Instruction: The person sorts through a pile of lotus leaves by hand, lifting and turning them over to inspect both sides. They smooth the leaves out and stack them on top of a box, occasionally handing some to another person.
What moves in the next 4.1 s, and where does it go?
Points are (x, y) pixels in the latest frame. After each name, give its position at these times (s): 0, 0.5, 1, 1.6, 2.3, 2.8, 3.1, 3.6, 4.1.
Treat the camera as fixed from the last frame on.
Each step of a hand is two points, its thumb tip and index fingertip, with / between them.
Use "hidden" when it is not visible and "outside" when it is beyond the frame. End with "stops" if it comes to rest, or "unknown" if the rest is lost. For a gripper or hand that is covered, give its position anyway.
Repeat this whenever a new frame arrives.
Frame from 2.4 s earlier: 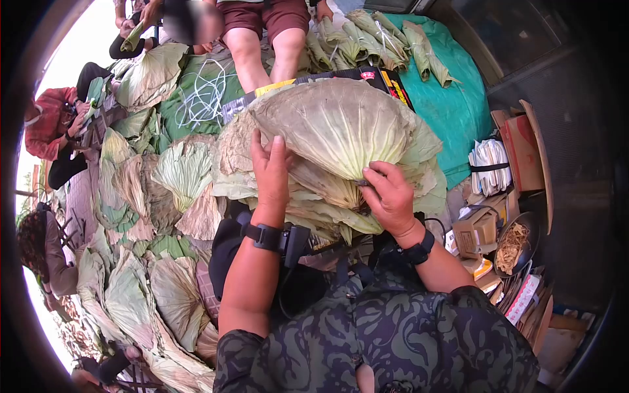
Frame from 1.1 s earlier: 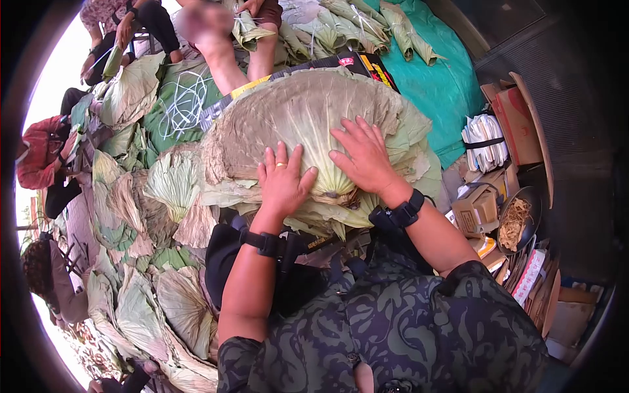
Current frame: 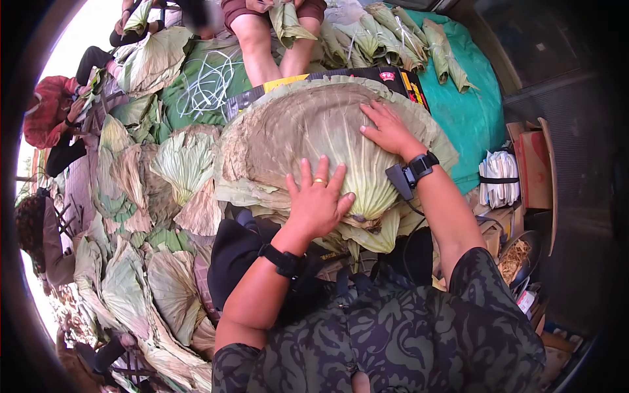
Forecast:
left hand: (351, 197)/(339, 166) (327, 190)/(311, 162) (333, 196)/(327, 174) (326, 200)/(324, 176) (311, 239)/(288, 219) (308, 248)/(287, 226) (307, 250)/(287, 228) stops
right hand: (361, 126)/(365, 103) (350, 191)/(350, 162) (350, 191)/(350, 162) (341, 216)/(345, 180) (342, 221)/(343, 189) stops

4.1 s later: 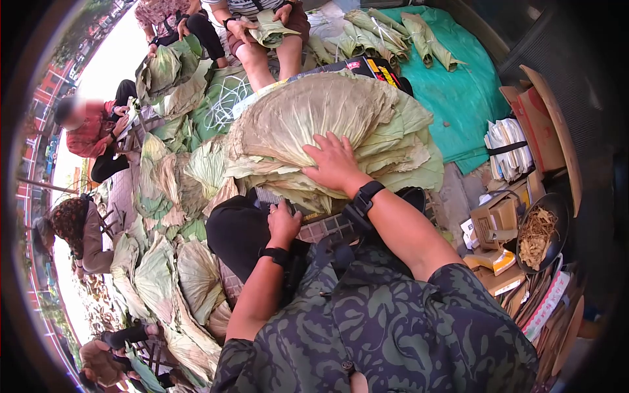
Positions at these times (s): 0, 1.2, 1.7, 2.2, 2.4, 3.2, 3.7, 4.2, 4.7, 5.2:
left hand: (299, 214)/(282, 199) (301, 209)/(291, 199) (301, 210)/(292, 199) (301, 209)/(292, 199) (301, 210)/(292, 199) (302, 209)/(293, 199) (302, 209)/(294, 199) (289, 194)/(281, 182) (299, 143)/(296, 131) (300, 143)/(298, 137)

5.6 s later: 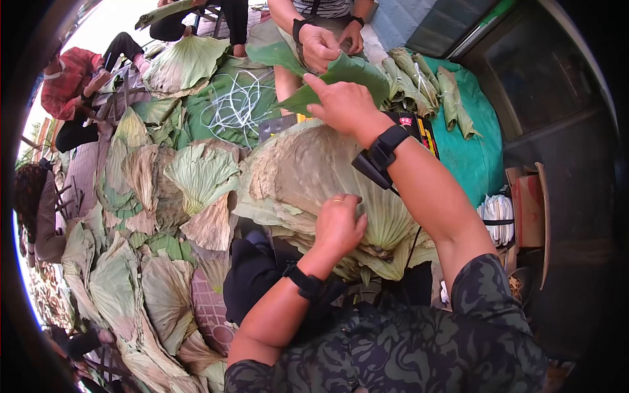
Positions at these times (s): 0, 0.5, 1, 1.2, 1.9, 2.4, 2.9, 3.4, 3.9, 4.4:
small pale green lotus leaf: (334, 84) (357, 111) (372, 176) (368, 174) (364, 179) (367, 175) (353, 175) (353, 175) hidden hidden
small wrinkled brown lotus leaf: hidden hidden (342, 56) (342, 56) (342, 56) (346, 63) (349, 68) (352, 72) (362, 170) (366, 177)
left hand: (363, 215)/(357, 200) (347, 175)/(351, 174) (339, 173)/(307, 150) (334, 180)/(293, 163) (318, 172)/(272, 155) (363, 214)/(354, 184) (363, 211)/(354, 183) (361, 202)/(352, 179) (349, 177)/(335, 165) (338, 184)/(324, 166)
right hand: (312, 108)/(310, 78) (389, 95)/(389, 93) (409, 200)/(411, 186) (393, 205)/(397, 194) (390, 207)/(393, 197) (400, 202)/(405, 192) (367, 138)/(388, 104) (371, 92)/(376, 94) (395, 195)/(392, 192) (510, 263)/(476, 283)

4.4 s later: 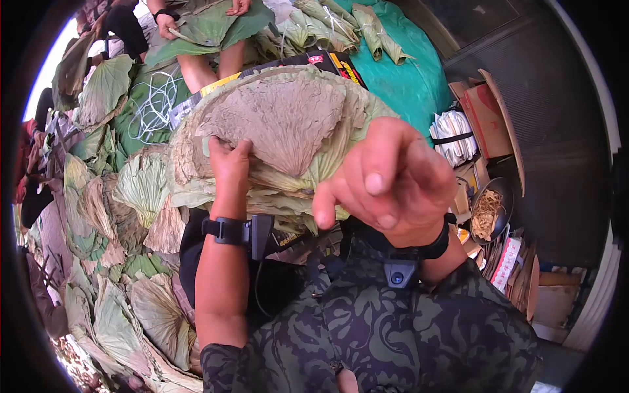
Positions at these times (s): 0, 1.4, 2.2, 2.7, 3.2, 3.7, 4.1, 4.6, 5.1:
left hand: (246, 139)/(230, 128) (230, 142)/(200, 144) (261, 145)/(243, 120) (299, 169)/(285, 142) (296, 165)/(277, 135) stops
right hand: (430, 143)/(379, 187) (512, 146)/(455, 180) (296, 135)/(286, 137) (306, 152)/(309, 139) (251, 203)/(247, 196) (257, 245)/(254, 237) (257, 280)/(255, 273) (245, 309)/(242, 302) (265, 320)/(265, 314)

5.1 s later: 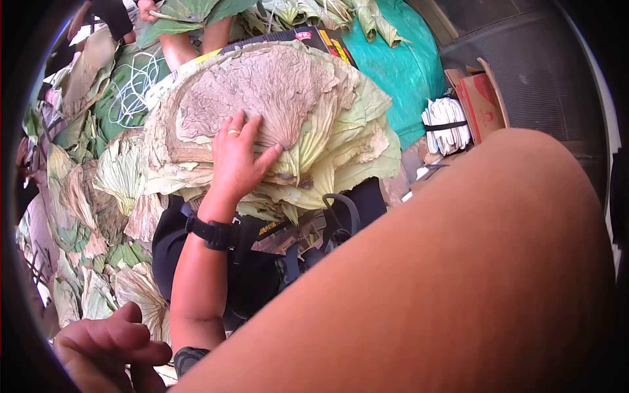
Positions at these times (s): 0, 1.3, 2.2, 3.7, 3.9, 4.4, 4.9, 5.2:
grey-green lotus leaf with brown edges: hidden outside (206, 1) (249, 102) (250, 99) (263, 99) stops
left hand: (276, 146)/(256, 116) (272, 142)/(251, 117) (254, 122)/(241, 106) (188, 119)/(175, 122) (202, 106)/(188, 99) (263, 139)/(240, 112) (275, 145)/(262, 114) (279, 148)/(262, 115)
right hand: (240, 319)/(240, 312) (241, 108)/(242, 100) outside (263, 159)/(262, 125) (262, 161)/(259, 126) (323, 96)/(327, 81) (328, 95)/(328, 87) (343, 82)/(343, 81)

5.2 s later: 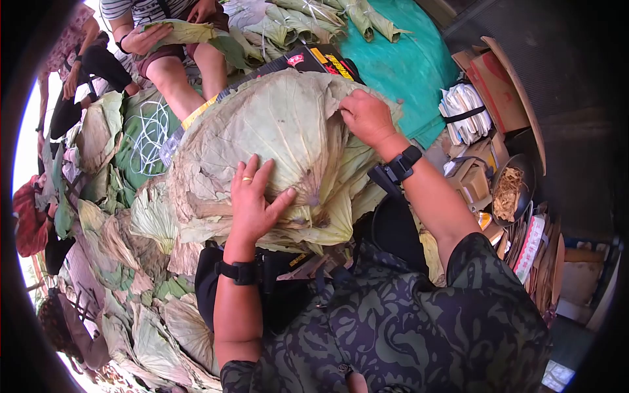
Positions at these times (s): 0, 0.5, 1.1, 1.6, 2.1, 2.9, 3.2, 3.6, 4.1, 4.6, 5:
grey-green lotus leaf with brown edges: (273, 136) (267, 137) (263, 145) (263, 145) (263, 145) hidden hidden hidden hidden hidden hidden
large green lotus leaf with pale underside: hidden hidden hidden (185, 42) (238, 11) (309, 138) (306, 141) (307, 154) (337, 142) (307, 146) (300, 154)
left hand: (291, 192)/(269, 162) (293, 192)/(269, 162) (293, 196)/(270, 166) (279, 189)/(258, 162) (208, 204)/(232, 176) (222, 196)/(221, 192) (228, 193)/(225, 197) (240, 227)/(221, 225) (302, 197)/(280, 170) (304, 198)/(279, 170) (309, 198)/(281, 170)
right hand: (343, 108)/(343, 106) (318, 115)/(329, 95) (189, 91)/(204, 54) (191, 32)/(198, 26) (326, 17)/(304, 9) (332, 175)/(333, 175) (335, 178)/(335, 176) (340, 183)/(339, 184) (332, 175)/(337, 149) (319, 164)/(315, 140) (349, 170)/(348, 140)

